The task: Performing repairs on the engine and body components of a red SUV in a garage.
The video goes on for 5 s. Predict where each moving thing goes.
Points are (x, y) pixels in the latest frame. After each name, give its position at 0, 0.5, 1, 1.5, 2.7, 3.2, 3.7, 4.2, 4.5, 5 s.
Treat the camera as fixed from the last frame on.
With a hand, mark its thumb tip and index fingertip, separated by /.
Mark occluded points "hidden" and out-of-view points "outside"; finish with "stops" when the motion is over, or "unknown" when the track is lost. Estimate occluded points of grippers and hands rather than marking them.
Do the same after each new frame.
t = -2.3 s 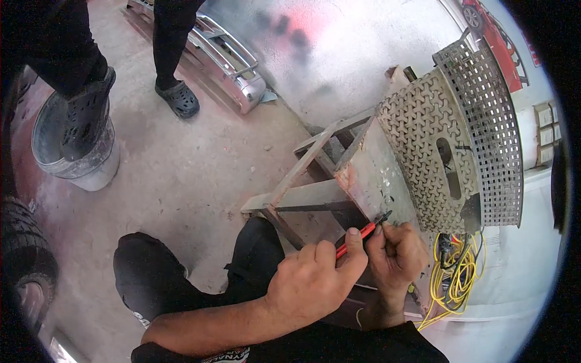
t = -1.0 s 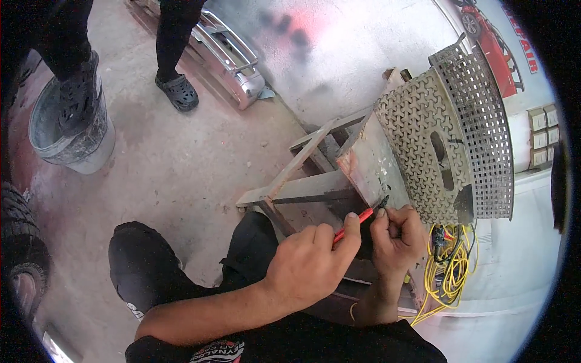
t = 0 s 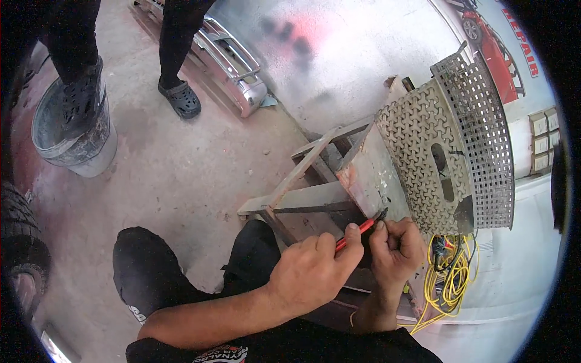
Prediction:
red utility knife: (363, 228) (341, 222) (310, 214) (313, 219) (324, 226) (325, 215) (371, 197) (381, 191) (388, 186) (405, 188)
small black plastic clip: (382, 215) (386, 207) (380, 209) (376, 209) (378, 215) (400, 219) (434, 270) hidden hidden hidden
left hand: (338, 258)/(351, 229) (328, 249)/(340, 222) (308, 239)/(316, 218) (311, 240)/(318, 221) (320, 248)/(332, 227) (325, 237)/(345, 218) (397, 206)/(409, 199) (414, 215)/(419, 200) (441, 259)/(425, 247) unknown
right hand: (378, 224)/(385, 230) (385, 216)/(391, 219) (394, 224)/(400, 209) (378, 219)/(386, 214) (379, 223)/(390, 215) (399, 224)/(405, 219) (436, 268)/(438, 264) (413, 237)/(411, 228) (396, 200)/(395, 184) unknown

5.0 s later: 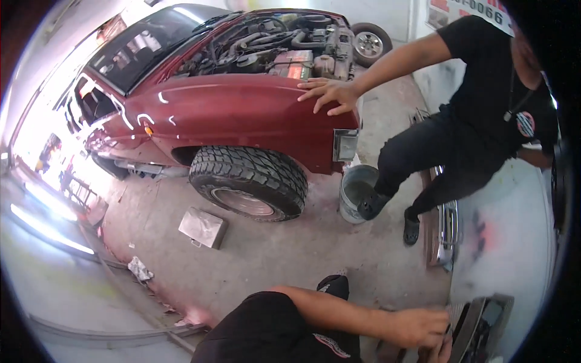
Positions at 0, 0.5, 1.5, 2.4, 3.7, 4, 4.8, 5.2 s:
small black plastic clip: hidden (413, 357) (478, 209) hidden hidden hidden hidden (362, 13)
left hand: (427, 347)/(433, 339) (407, 360)/(424, 356) (476, 209)/(478, 204) (412, 177)/(407, 177) (432, 144)/(427, 144) (430, 132)/(427, 134) (376, 29)/(374, 31) (361, 13)/(361, 14)
right hand: (436, 342)/(438, 337) (411, 356)/(405, 351) (471, 243)/(468, 242) (510, 178)/(505, 178) (440, 88)/(439, 91) (413, 58)/(411, 60) (393, 45)/(394, 47) (363, 12)/(364, 14)

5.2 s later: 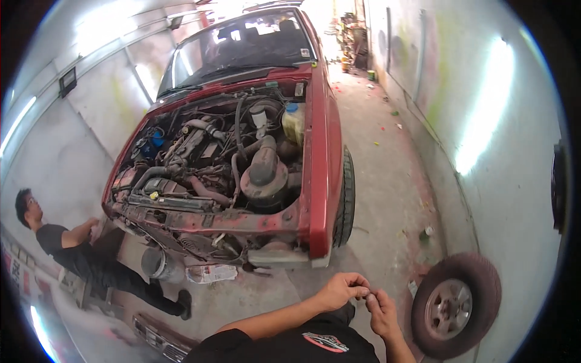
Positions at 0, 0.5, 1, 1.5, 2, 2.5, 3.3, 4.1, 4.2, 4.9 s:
small black plastic clip: (370, 291) (429, 180) (369, 106) (320, 90) (299, 74) hidden hidden hidden hidden hidden
left hand: (364, 290)/(365, 287) (426, 179)/(425, 178) (367, 107)/(364, 105) (321, 92)/(319, 91) (300, 75)/(299, 73) (258, 74)/(255, 74) (256, 79)/(254, 80) stops
right hand: (370, 297)/(367, 300) (430, 181)/(429, 186) (399, 101)/(395, 97) (326, 64)/(320, 62) (267, 73)/(263, 75) (266, 75)/(263, 78) (266, 76)/(266, 79) stops

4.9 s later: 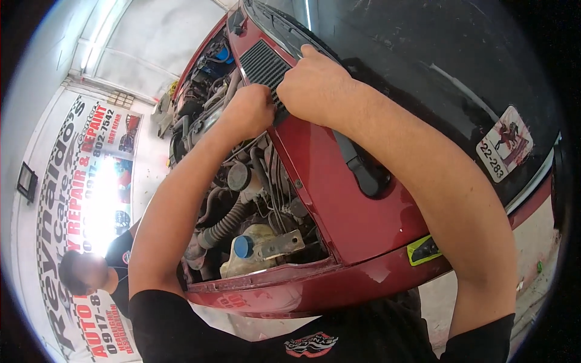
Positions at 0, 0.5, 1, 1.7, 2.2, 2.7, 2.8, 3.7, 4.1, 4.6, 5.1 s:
left hand: (269, 104)/(268, 101) (262, 105)/(260, 100) (273, 112)/(275, 124) (275, 107)/(271, 116) (276, 110)/(277, 120) (278, 105)/(275, 114) (277, 107)/(276, 115) (266, 113)/(270, 111) (269, 108)/(278, 118) (277, 113)/(277, 124) (278, 108)/(277, 112)
right hand: (302, 101)/(308, 104) (310, 98)/(308, 101) (281, 100)/(281, 98) (275, 107)/(278, 103) (280, 106)/(280, 99) (278, 106)/(282, 98) (278, 105)/(282, 95) (284, 101)/(287, 94) (286, 98)/(294, 86) (283, 101)/(290, 94) (287, 100)/(289, 101)

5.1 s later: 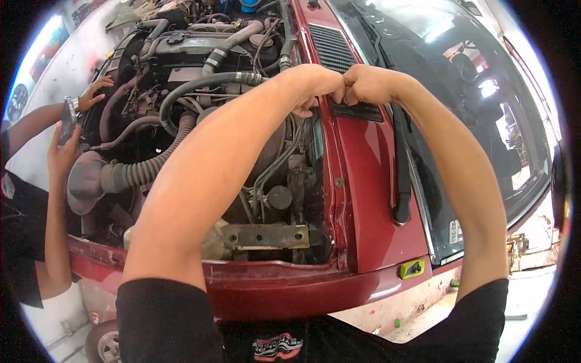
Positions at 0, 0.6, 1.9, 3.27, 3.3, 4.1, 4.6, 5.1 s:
left hand: (339, 100)/(329, 100) (335, 102)/(322, 103) (332, 100)/(307, 100) (331, 80)/(293, 91) (334, 81)/(294, 87) (300, 77)/(297, 62) (269, 124)/(274, 103) (317, 92)/(311, 92)
right hand: (352, 103)/(346, 102) (352, 104)/(347, 101) (407, 111)/(402, 105) (412, 109)/(408, 103) (412, 109)/(409, 102) (403, 116)/(399, 112) (347, 96)/(352, 93) (346, 99)/(356, 100)

